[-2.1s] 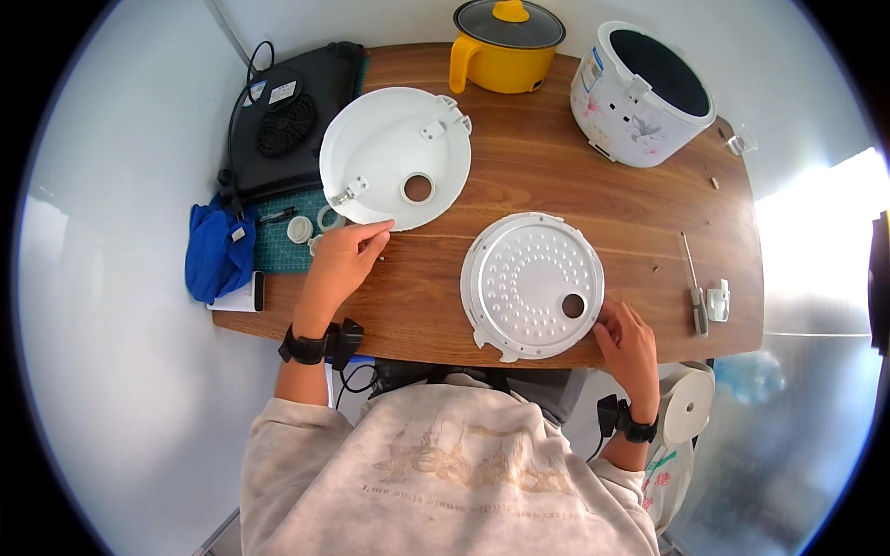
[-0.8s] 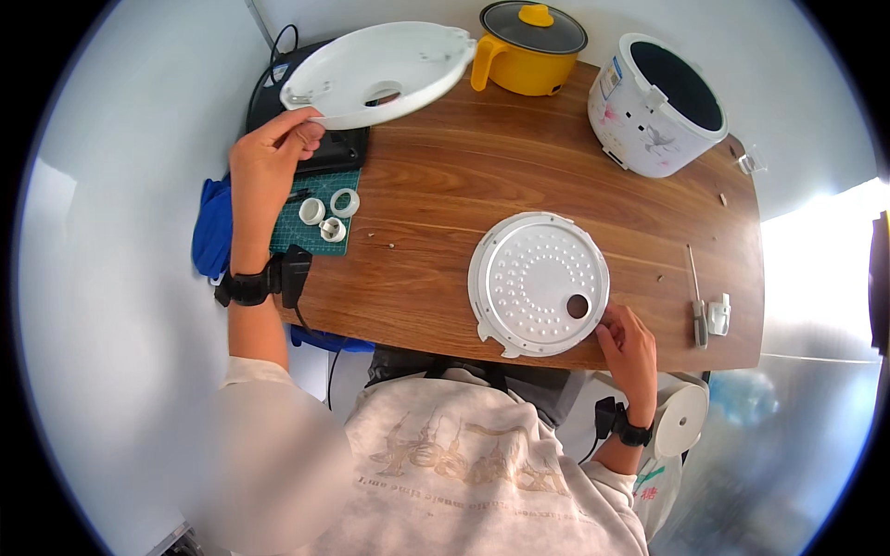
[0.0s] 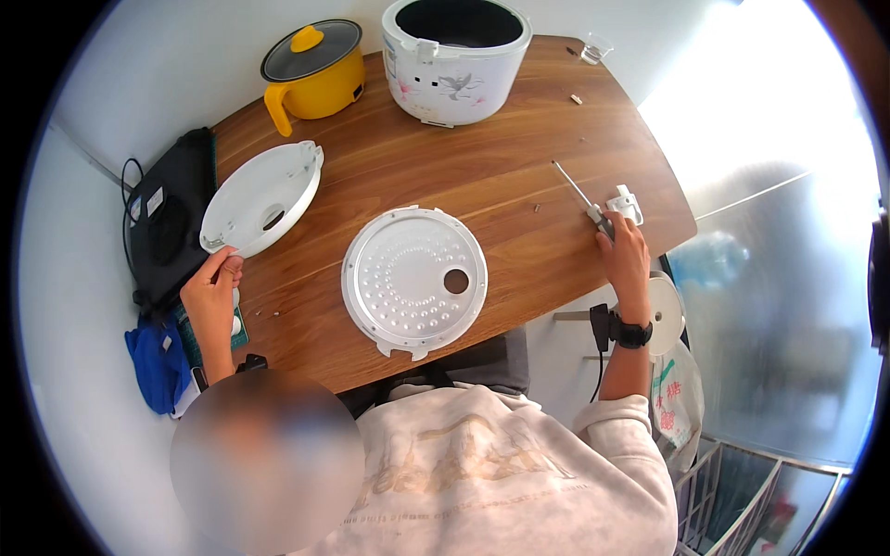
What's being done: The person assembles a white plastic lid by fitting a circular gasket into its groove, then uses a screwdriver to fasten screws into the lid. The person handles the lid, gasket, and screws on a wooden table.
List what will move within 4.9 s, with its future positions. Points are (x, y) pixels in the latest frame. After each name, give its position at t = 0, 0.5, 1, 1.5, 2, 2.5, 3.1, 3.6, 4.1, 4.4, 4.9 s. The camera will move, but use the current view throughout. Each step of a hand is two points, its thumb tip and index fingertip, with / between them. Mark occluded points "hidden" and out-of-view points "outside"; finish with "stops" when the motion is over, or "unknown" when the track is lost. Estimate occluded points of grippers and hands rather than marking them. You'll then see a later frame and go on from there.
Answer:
gray-handled screwdriver: (588, 206) (612, 213) (550, 217) (549, 223) (542, 223) (535, 227) (535, 227) (528, 230) (522, 231) (531, 229) (531, 227)
left hand: (229, 258)/(230, 250) (244, 252)/(241, 246) (245, 253)/(239, 234) (206, 325)/(194, 309) (235, 328)/(211, 313) (234, 324)/(222, 317) (222, 330)/(218, 322) (216, 330)/(213, 319) (208, 332)/(202, 329) (208, 323)/(201, 316) (271, 319)/(266, 305)
right hand: (602, 236)/(608, 215) (606, 232)/(617, 210) (553, 236)/(564, 221) (549, 238)/(564, 241) (548, 241)/(561, 239) (543, 242)/(556, 242) (544, 245)/(556, 243) (540, 250)/(551, 246) (537, 251)/(548, 244) (543, 251)/(553, 243) (546, 248)/(555, 242)

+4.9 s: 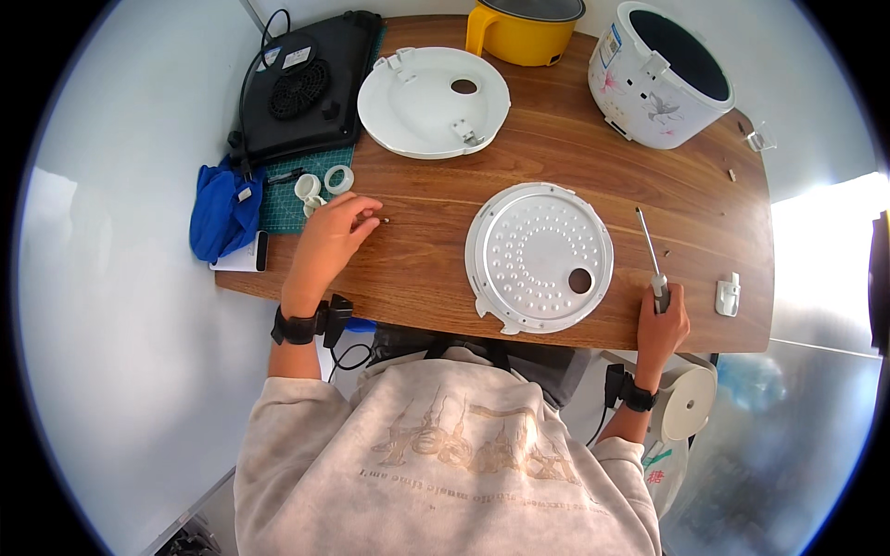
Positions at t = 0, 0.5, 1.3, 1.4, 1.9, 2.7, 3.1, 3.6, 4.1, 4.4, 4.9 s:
gray-handled screwdriver: (655, 267) (656, 268) (655, 267) (655, 266) (650, 270) (573, 279) stops
small metal screw: hidden (399, 223) (395, 207) (394, 194) (493, 191) (516, 213) stops
left hand: (374, 222)/(377, 207) (396, 224)/(395, 224) (388, 212)/(396, 203) (385, 196)/(394, 188) (484, 192)/(499, 186) (506, 214)/(517, 206) (508, 218)/(519, 212) stops
right hand: (653, 292)/(663, 291) (653, 291)/(663, 291) (652, 291)/(662, 291) (651, 290)/(662, 290) (648, 294)/(661, 292) (588, 311)/(596, 291) (584, 312)/(588, 297) (591, 308)/(585, 304) (594, 305)/(585, 304) (594, 303)/(584, 300) (595, 301)/(590, 290)

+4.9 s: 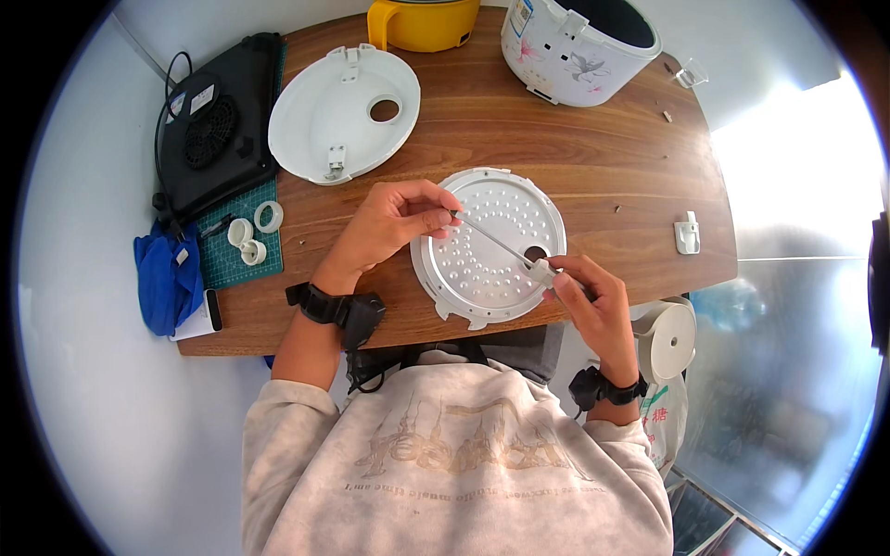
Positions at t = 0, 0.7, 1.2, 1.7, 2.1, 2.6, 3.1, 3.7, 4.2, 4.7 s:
gray-handled screwdriver: (530, 263) (539, 233) (545, 228) (549, 230) (548, 232) (543, 234) (556, 199) (550, 144) (544, 142) (535, 142)
small metal screw: (453, 213) (444, 198) (446, 200) (446, 208) (444, 208) (444, 210) (447, 195) (484, 174) stops
left hand: (448, 219)/(457, 207) (444, 211)/(451, 193) (449, 213)/(451, 196) (452, 222)/(446, 203) (450, 220)/(445, 205) (447, 220)/(450, 207) (463, 223)/(462, 185) (456, 230)/(456, 191) stops
right hand: (556, 277)/(548, 266) (584, 268)/(601, 238) (593, 262)/(615, 229) (593, 258)/(616, 221) (586, 262)/(616, 230) (567, 266)/(606, 227) (597, 214)/(638, 176) (568, 130)/(587, 92) (557, 129)/(577, 93) (544, 133)/(563, 95)

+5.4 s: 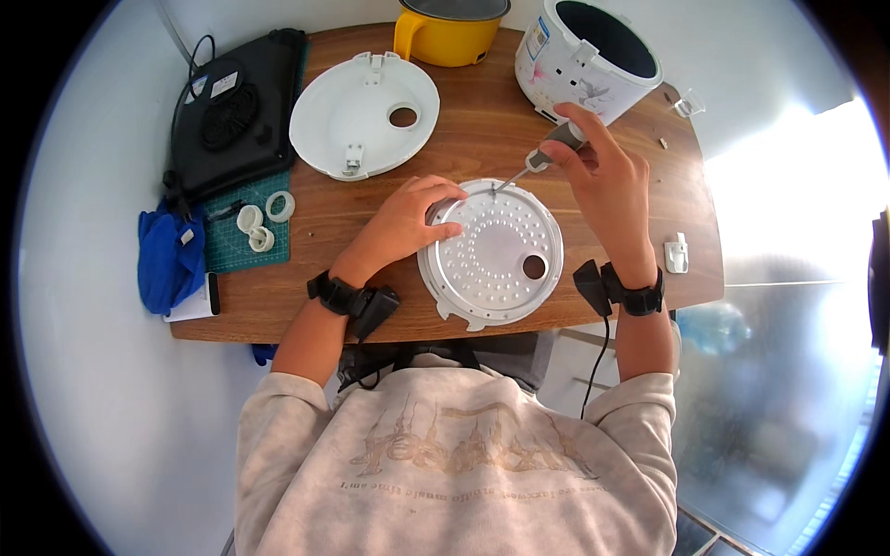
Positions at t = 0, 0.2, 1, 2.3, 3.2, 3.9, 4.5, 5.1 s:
gray-handled screwdriver: (538, 161) (543, 159) (560, 152) (563, 161) (564, 165) (564, 163) stops
small metal screw: (492, 192) (495, 189) (495, 182) (493, 182) (491, 185) (490, 183) (488, 176) (483, 173)
left hand: (460, 233)/(463, 199) (459, 232)/(463, 200) (489, 192)/(494, 177) (488, 192)/(490, 183) (485, 194)/(490, 180) (487, 189)/(489, 181) (484, 183)/(484, 176) (482, 175)/(483, 173)
right hand: (545, 149)/(559, 112) (551, 147)/(567, 111) (573, 138)/(592, 110) (579, 148)/(596, 123) (577, 155)/(596, 129) (576, 152)/(596, 129) (572, 152)/(592, 129) (567, 162)/(592, 144)

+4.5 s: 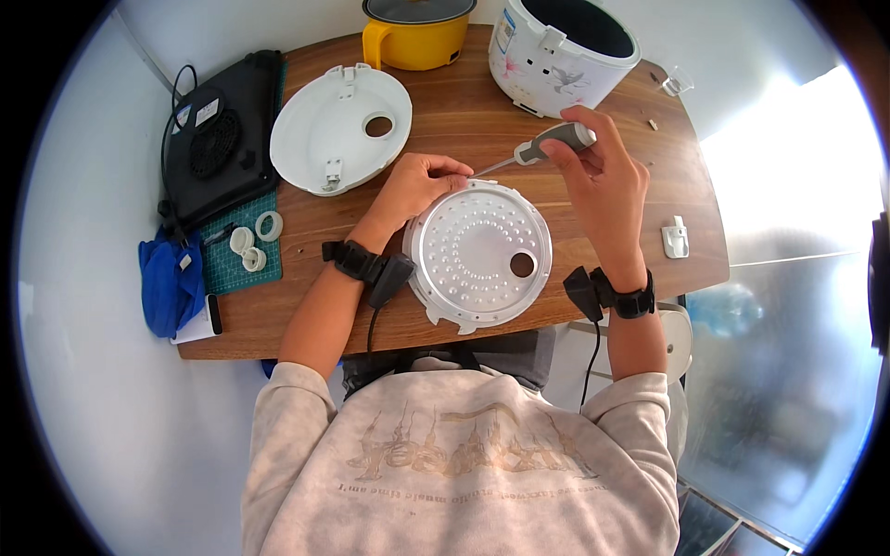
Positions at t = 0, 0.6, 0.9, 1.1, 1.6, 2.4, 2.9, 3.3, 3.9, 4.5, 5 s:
gray-handled screwdriver: (530, 153) (530, 158) (526, 156) (521, 151) (513, 143) (516, 146) (514, 147) (511, 148) (512, 147) (511, 151) (508, 155)
right hand: (544, 143)/(563, 117) (540, 154)/(565, 133) (534, 151)/(562, 127) (531, 146)/(558, 112) (525, 137)/(543, 89) (526, 136)/(537, 86) (523, 137)/(534, 89) (518, 137)/(528, 88) (519, 137)/(529, 90) (521, 144)/(525, 98) (524, 148)/(523, 104)

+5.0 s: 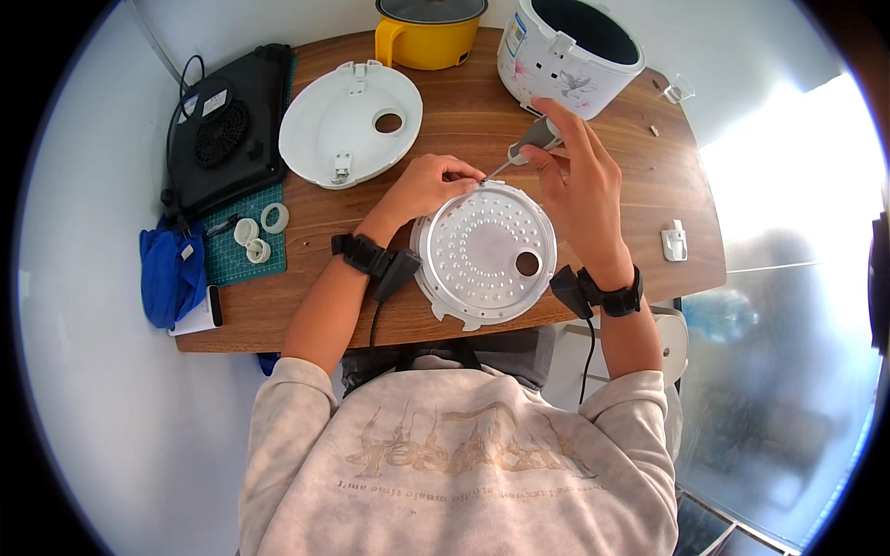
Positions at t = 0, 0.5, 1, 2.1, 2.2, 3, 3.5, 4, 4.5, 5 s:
right hand: (534, 148)/(536, 105) (532, 151)/(534, 110) (530, 155)/(534, 115) (534, 148)/(538, 109) (533, 148)/(537, 109) (536, 150)/(536, 106) (538, 146)/(536, 100) (549, 147)/(536, 95) (554, 143)/(537, 95) (546, 151)/(522, 101)

